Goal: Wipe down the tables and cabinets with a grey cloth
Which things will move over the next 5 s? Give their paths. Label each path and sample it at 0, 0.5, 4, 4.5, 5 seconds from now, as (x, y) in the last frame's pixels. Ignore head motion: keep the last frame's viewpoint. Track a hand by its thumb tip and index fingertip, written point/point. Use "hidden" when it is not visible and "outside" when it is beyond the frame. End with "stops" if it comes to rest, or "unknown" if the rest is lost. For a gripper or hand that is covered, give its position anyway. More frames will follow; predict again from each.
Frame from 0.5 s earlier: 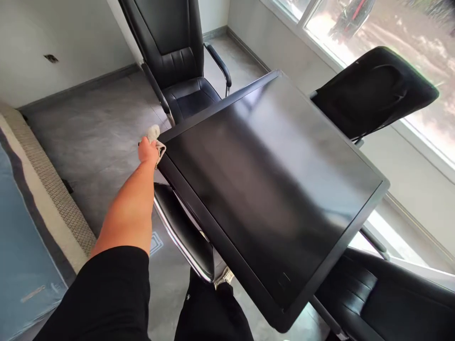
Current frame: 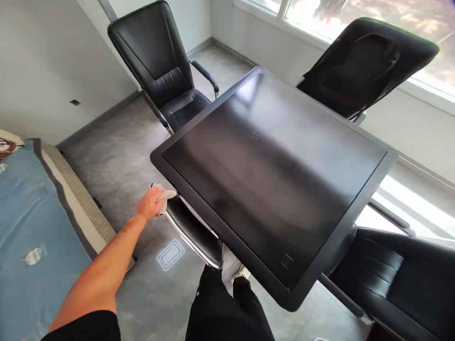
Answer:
grey cloth: (164, 197) (166, 211) outside outside outside
left hand: (166, 199)/(166, 195) (173, 224)/(171, 222) unknown

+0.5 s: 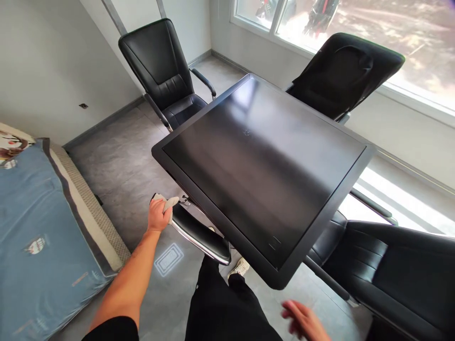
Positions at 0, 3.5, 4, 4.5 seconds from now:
grey cloth: (165, 203) outside outside outside

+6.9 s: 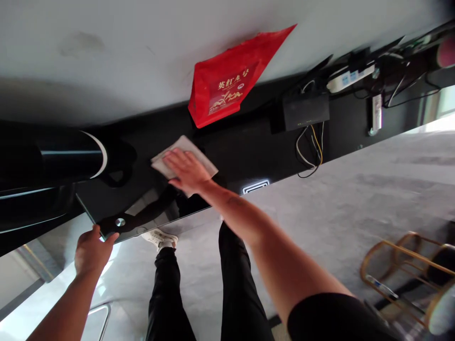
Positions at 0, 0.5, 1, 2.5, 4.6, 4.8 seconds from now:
grey cloth: (183, 163) (267, 164) (132, 221) (236, 159) (224, 112) (273, 140)
red tea pouch: (227, 83) (227, 83) (227, 83) (227, 83) hidden (186, 129)
right hand: (173, 180)/(166, 159) (247, 167)/(259, 150) (133, 236)/(116, 226) (219, 168)/(220, 149) (200, 128)/(202, 105) (248, 146)/(256, 127)

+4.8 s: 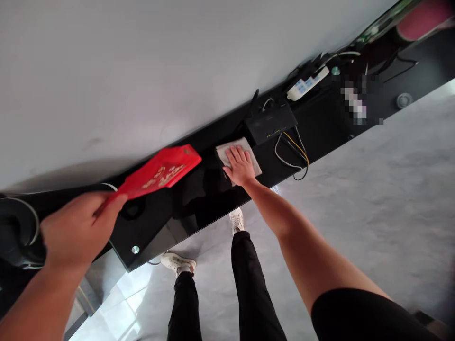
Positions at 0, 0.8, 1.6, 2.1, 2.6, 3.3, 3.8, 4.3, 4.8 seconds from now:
grey cloth: (238, 159) (183, 194) (125, 248) (202, 215) (274, 183) (281, 117) (288, 109) (289, 107) (290, 111)
red tea pouch: (158, 172) (164, 141) stops
left hand: (124, 185)/(116, 194) (102, 273)/(101, 263) outside unknown
right hand: (225, 167)/(228, 150) (169, 204)/(170, 187) (115, 268)/(108, 250) (205, 222)/(190, 222) (276, 194)/(267, 181) (277, 130)/(272, 114) (284, 120)/(279, 104) (282, 117)/(276, 103) (282, 123)/(278, 106)

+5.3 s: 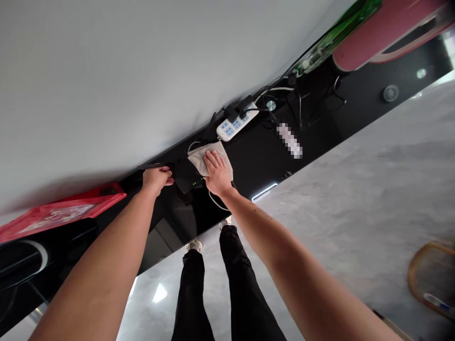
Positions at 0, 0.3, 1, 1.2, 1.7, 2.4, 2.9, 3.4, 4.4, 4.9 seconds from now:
grey cloth: (211, 162) (187, 177) (185, 186) (189, 200) (195, 181) (202, 175) (199, 173) (190, 169) (181, 172) (212, 156)
left hand: (172, 173)/(170, 170) (171, 174)/(169, 169) (175, 163)/(170, 169) (174, 169)/(169, 170) (173, 170)/(168, 168) (172, 170)/(169, 168) (174, 170)/(168, 169) (171, 173)/(172, 170) (185, 194)/(184, 193) (183, 189)/(157, 170)
right hand: (204, 177)/(199, 158) (184, 190)/(176, 175) (183, 200)/(171, 197) (189, 210)/(175, 209) (190, 197)/(179, 184) (203, 188)/(188, 183) (197, 188)/(182, 179) (185, 183)/(172, 170) (175, 187)/(165, 180) (211, 172)/(201, 155)

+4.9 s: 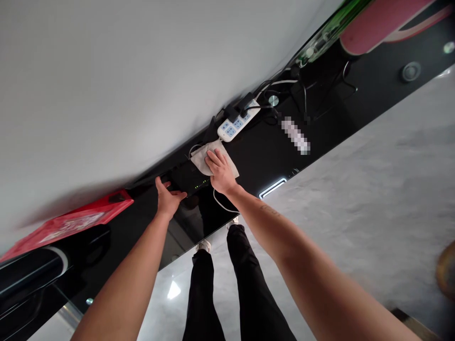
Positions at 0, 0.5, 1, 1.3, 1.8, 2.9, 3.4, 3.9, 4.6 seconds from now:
grey cloth: (213, 159) (196, 181) (264, 175) (260, 151) (262, 186) (276, 137) (273, 147) (270, 155) hidden
small slim white box: (295, 135) (295, 135) (295, 135) (295, 135) (295, 135) (295, 135) (297, 132) (290, 134) (314, 110)
left hand: (186, 194)/(161, 176) (183, 193)/(166, 174) (215, 241)/(213, 232) (248, 239)/(237, 225) (247, 243)/(238, 232) (263, 246)/(251, 241) (324, 143)/(311, 133) (311, 140)/(307, 134) (318, 128)/(327, 117)
right hand: (214, 175)/(203, 158) (195, 193)/(183, 185) (254, 189)/(253, 171) (247, 162)/(245, 145) (256, 200)/(248, 189) (265, 145)/(265, 130) unknown

